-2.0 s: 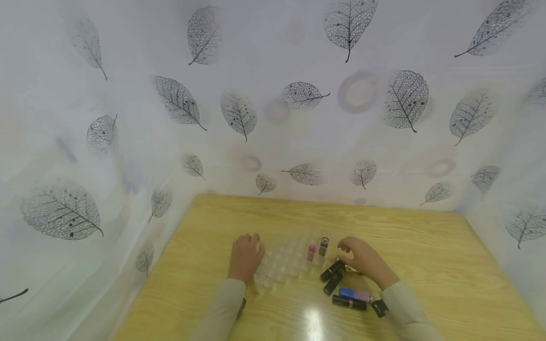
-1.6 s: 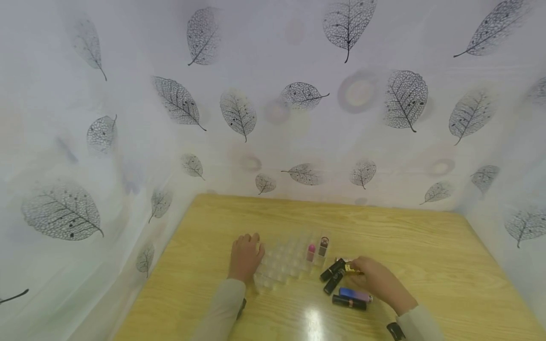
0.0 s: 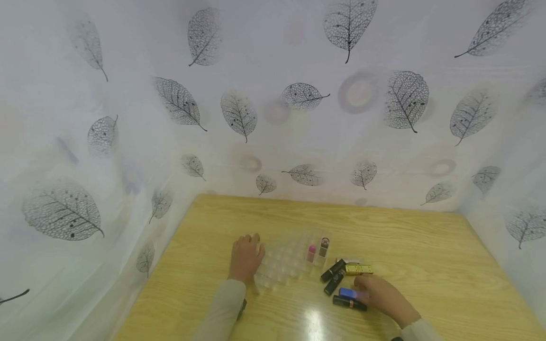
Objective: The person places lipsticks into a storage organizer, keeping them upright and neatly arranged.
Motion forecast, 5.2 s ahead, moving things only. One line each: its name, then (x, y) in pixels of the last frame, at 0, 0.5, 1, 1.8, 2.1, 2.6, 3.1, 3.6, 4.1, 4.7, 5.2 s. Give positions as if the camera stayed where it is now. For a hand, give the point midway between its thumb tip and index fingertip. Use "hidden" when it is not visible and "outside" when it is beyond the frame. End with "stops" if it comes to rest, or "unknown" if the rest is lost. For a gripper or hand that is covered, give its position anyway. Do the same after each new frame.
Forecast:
blue and pink gradient lipstick: (354, 295) (354, 293) (354, 292) (354, 291) (355, 285) (357, 273) (355, 263) (349, 256) (348, 254) (340, 257) (339, 257)
left hand: (260, 243) (260, 243) (260, 243) (260, 244) (260, 243) (260, 243) (260, 242) (260, 244) (282, 237) (336, 269) (335, 266)
right hand: (354, 294) (355, 293) (352, 293) (352, 294) (351, 288) (356, 276) (354, 266) (346, 260) (346, 258) (338, 258) (336, 258)

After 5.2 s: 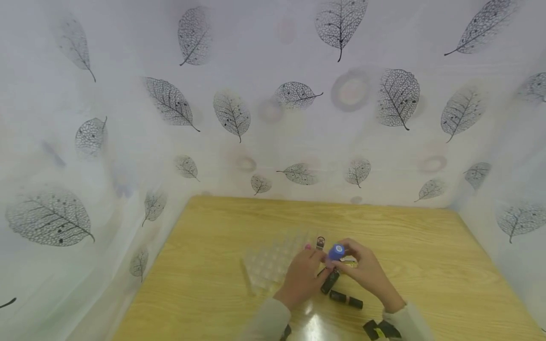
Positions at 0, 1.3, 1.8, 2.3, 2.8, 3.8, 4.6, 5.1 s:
blue and pink gradient lipstick: (334, 256) (336, 264) (337, 264) (337, 263) (337, 262) (321, 245) (319, 248) (319, 251)
left hand: (331, 265) (337, 259) (308, 243) (266, 242) (252, 246) stops
right hand: (332, 257) (332, 268) (333, 267) (334, 267) (335, 266) (320, 244) (318, 249) (318, 252)

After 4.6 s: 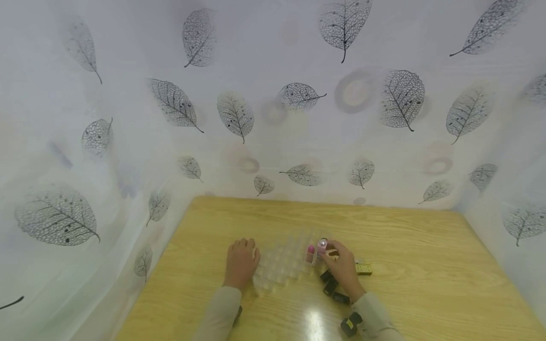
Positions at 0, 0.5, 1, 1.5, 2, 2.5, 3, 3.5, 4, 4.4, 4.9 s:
right hand: (321, 251) (321, 253) (320, 254) (323, 253) (343, 257) (359, 266) (359, 273) (359, 274) (357, 273) (356, 277) (354, 280)

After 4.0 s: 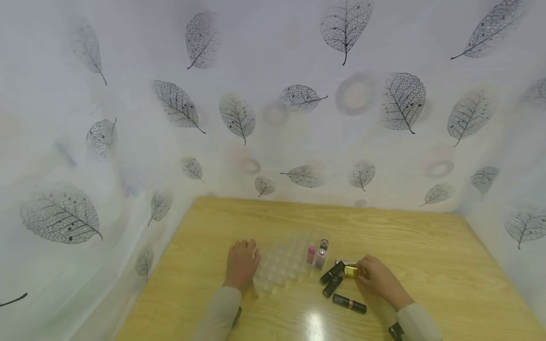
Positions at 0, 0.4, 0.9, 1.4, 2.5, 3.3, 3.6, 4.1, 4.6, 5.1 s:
square gold lipstick: (357, 272) (355, 274) (355, 275) (357, 272) (350, 254) (341, 252) (331, 251) (334, 252) (337, 263) (332, 265)
left hand: (255, 249) (255, 249) (255, 249) (256, 250) (255, 249) (321, 261) (334, 264) (334, 264) (328, 262) (335, 264)
right hand: (357, 275) (356, 279) (354, 282) (358, 279) (351, 258) (339, 255) (334, 256) (333, 257) (335, 265) (331, 271)

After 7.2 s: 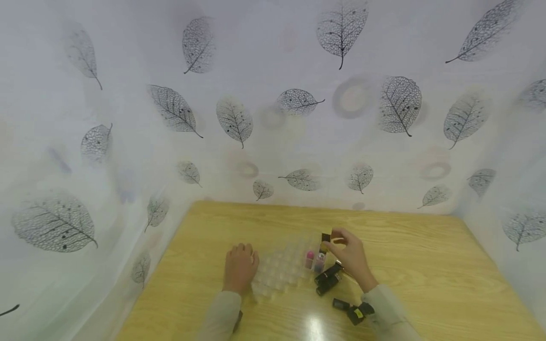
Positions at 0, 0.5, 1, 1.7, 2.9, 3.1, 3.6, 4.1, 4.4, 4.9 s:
square gold lipstick: (325, 243) (313, 239) (311, 241) (312, 246) stops
right hand: (326, 239) (312, 235) (311, 240) (314, 244) (330, 252) (335, 266) (339, 291) (340, 304) (344, 308) (344, 308)

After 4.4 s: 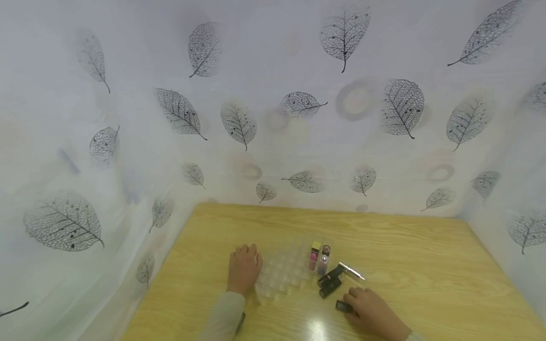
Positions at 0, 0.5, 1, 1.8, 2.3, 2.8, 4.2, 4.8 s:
black lipstick with a copper band: (352, 310) (351, 309) (351, 291) (332, 256) (337, 255) (335, 256) (331, 262) (335, 260)
left hand: (256, 255) (256, 255) (256, 255) (256, 255) (259, 249) (320, 265) (330, 261) (293, 248)
right hand: (347, 310) (347, 310) (346, 292) (331, 259) (336, 252) (332, 254) (331, 269) (334, 264)

